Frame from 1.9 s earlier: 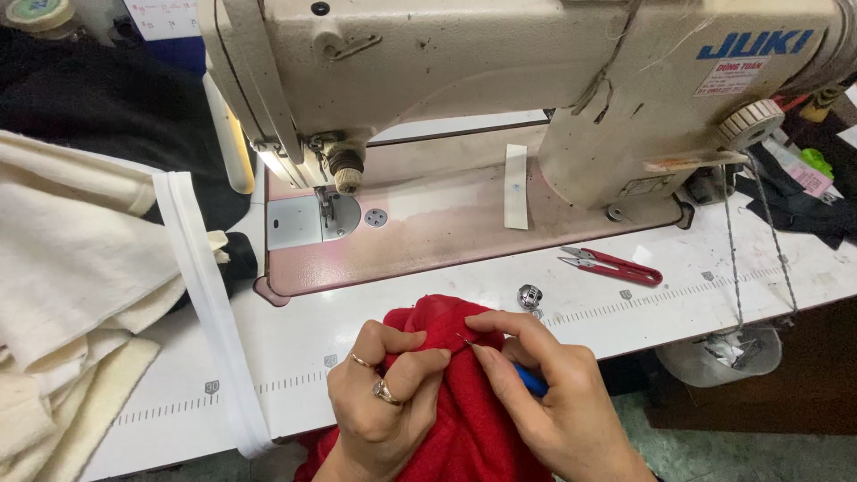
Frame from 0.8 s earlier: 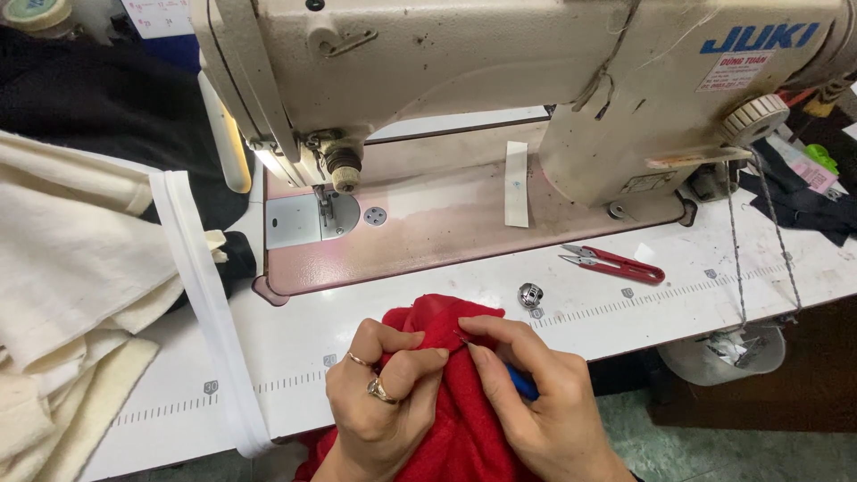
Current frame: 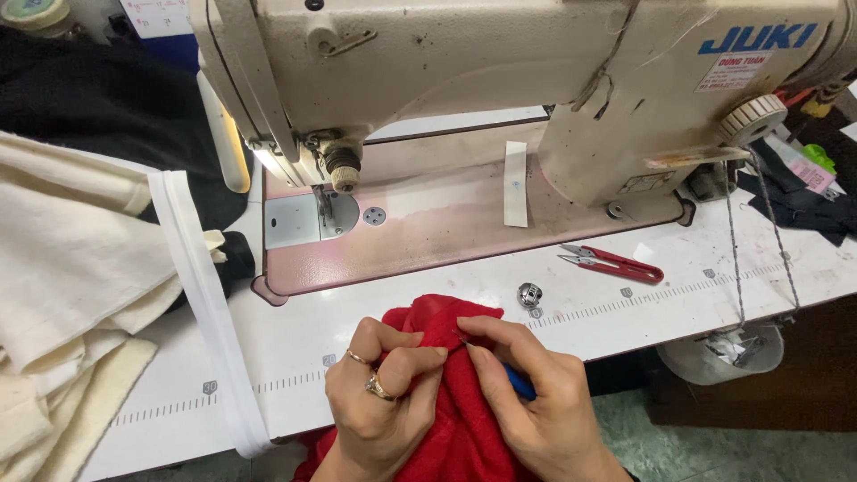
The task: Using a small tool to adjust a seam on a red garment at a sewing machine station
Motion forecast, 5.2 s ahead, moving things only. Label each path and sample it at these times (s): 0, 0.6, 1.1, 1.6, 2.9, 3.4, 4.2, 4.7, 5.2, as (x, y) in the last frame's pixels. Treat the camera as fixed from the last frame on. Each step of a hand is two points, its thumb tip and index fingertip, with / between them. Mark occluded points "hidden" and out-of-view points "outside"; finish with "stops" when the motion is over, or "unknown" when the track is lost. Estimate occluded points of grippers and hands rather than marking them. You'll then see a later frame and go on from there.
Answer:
blue-handled seam ripper: (510, 374) (514, 376) (512, 377) (512, 373) (506, 381) (505, 377) (530, 365) (517, 378) (518, 377)
right hand: (476, 355)/(464, 327) (486, 348)/(471, 325) (474, 361)/(466, 328) (475, 362)/(460, 327) (475, 362)/(464, 327) (472, 358)/(460, 327) (506, 328)/(482, 313) (478, 362)/(462, 335) (479, 352)/(461, 334)

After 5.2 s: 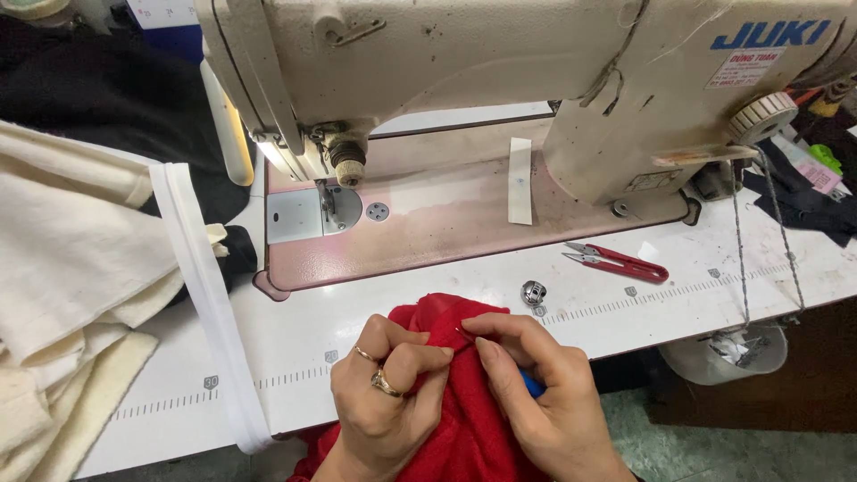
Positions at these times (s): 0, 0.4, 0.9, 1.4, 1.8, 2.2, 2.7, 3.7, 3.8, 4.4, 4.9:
blue-handled seam ripper: (524, 376) (518, 376) (519, 375) (526, 376) (518, 374) (517, 377) (515, 377) (527, 344) (513, 341) (538, 325) (493, 331)
right hand: (484, 350)/(465, 332) (479, 359)/(466, 330) (478, 356)/(462, 329) (485, 351)/(464, 334) (479, 355)/(464, 331) (481, 352)/(468, 328) (478, 356)/(467, 328) (500, 336)/(488, 320) (478, 343)/(475, 320) (490, 337)/(479, 309) (477, 334)/(480, 336)

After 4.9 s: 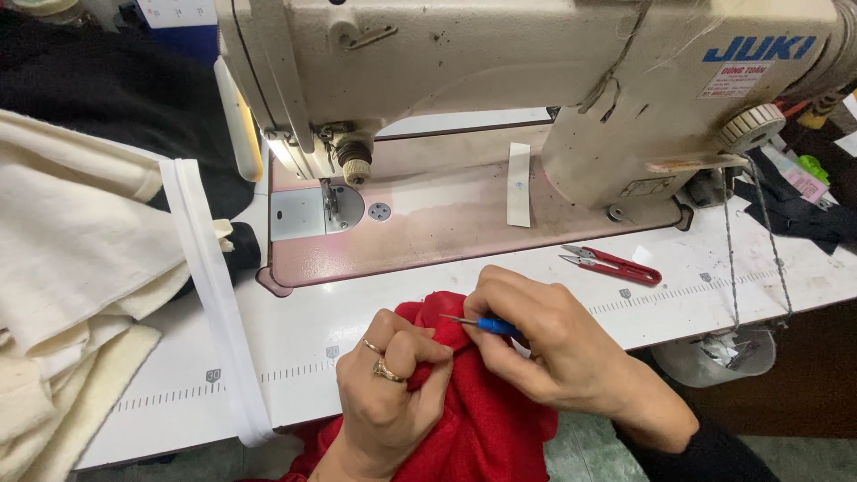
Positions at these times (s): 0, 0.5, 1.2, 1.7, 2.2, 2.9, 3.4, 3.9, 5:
blue-handled seam ripper: (490, 325) (489, 328) (556, 317) (531, 369) (523, 373) stops
left hand: (444, 339)/(437, 354) (442, 340)/(437, 353) (445, 344)/(442, 355) (447, 351)/(455, 350) stops
right hand: (474, 328)/(478, 330) (481, 330)/(479, 335) (541, 310)/(506, 299) (497, 354)/(479, 337) (488, 360)/(476, 338) (485, 352)/(472, 337) (486, 352)/(475, 337) (486, 355)/(472, 328) (486, 351)/(472, 328)

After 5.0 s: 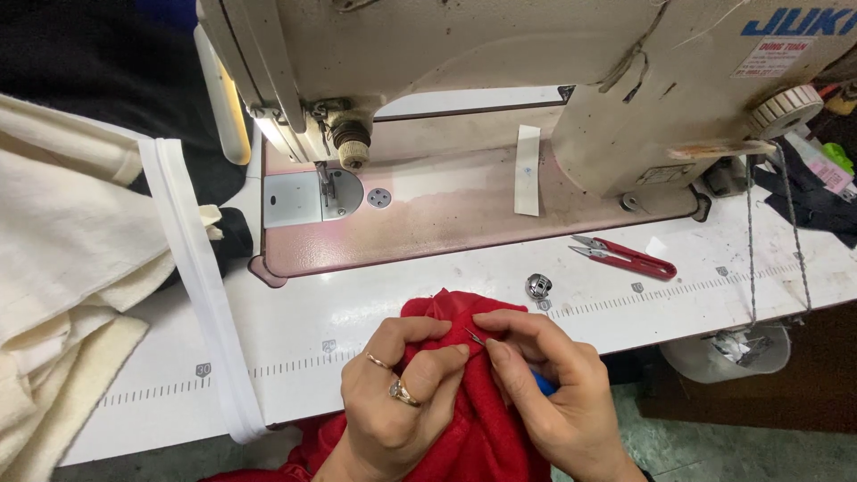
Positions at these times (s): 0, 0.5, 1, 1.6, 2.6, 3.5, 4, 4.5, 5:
red garment: (471, 399) (471, 398) (471, 401) (479, 404) (480, 405) (478, 398) (268, 371) (297, 347) (293, 306)
blue-handled seam ripper: (532, 375) (530, 371) (525, 356) (549, 359) (548, 371) (547, 364) (379, 353) (335, 228) (332, 214)
left hand: (461, 344)/(459, 350) (462, 345)/(460, 348) (461, 350)/(464, 358) (459, 345)/(461, 342) (459, 352)/(472, 349) (457, 341)/(463, 350) (301, 388)/(304, 345) (238, 228)/(246, 230) (260, 223)/(264, 223)
right hand: (494, 351)/(480, 325) (493, 350)/(479, 324) (489, 332)/(469, 320) (524, 339)/(491, 319) (506, 348)/(487, 332) (505, 343)/(487, 328) (338, 358)/(319, 322) (308, 231)/(305, 220) (307, 203)/(298, 223)

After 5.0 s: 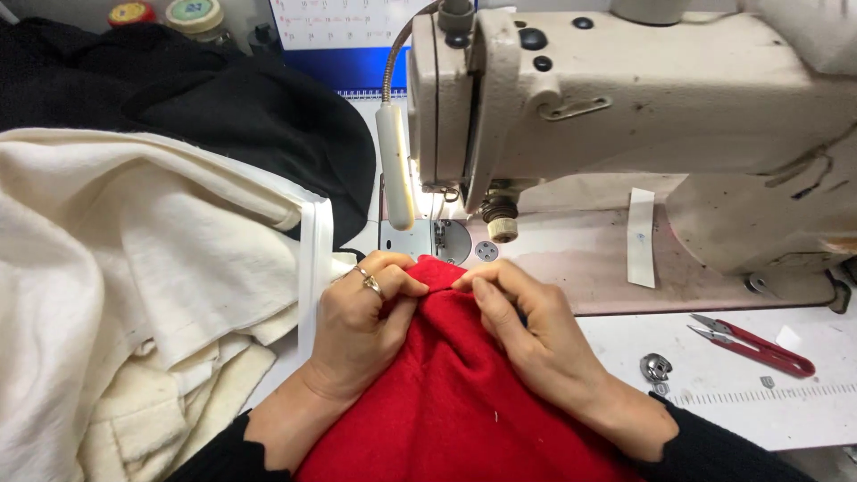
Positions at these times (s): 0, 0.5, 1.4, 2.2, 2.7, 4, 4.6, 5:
blue-handled seam ripper: (498, 297) (494, 309) (492, 315) stops
right hand: (477, 284)/(457, 299) (462, 286)/(457, 287) (462, 296)/(460, 283) (458, 297)/(449, 279) stops

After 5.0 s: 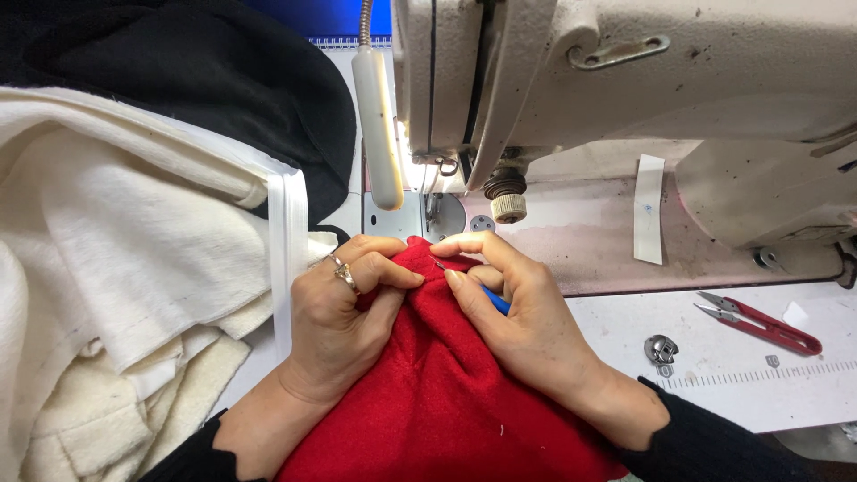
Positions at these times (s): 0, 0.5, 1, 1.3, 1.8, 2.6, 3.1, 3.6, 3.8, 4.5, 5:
blue-handled seam ripper: (486, 293) (497, 296) (481, 295) (481, 296) (472, 292) (480, 295) (479, 292) (479, 295) (480, 295) (508, 274) (500, 277)
right hand: (450, 277)/(431, 256) (456, 268)/(429, 257) (442, 278)/(433, 259) (440, 278)/(431, 262) (440, 277)/(429, 260) (446, 279)/(431, 257) (442, 277)/(428, 259) (441, 274)/(430, 257) (445, 273)/(429, 259) (461, 277)/(452, 260) (465, 278)/(454, 253)

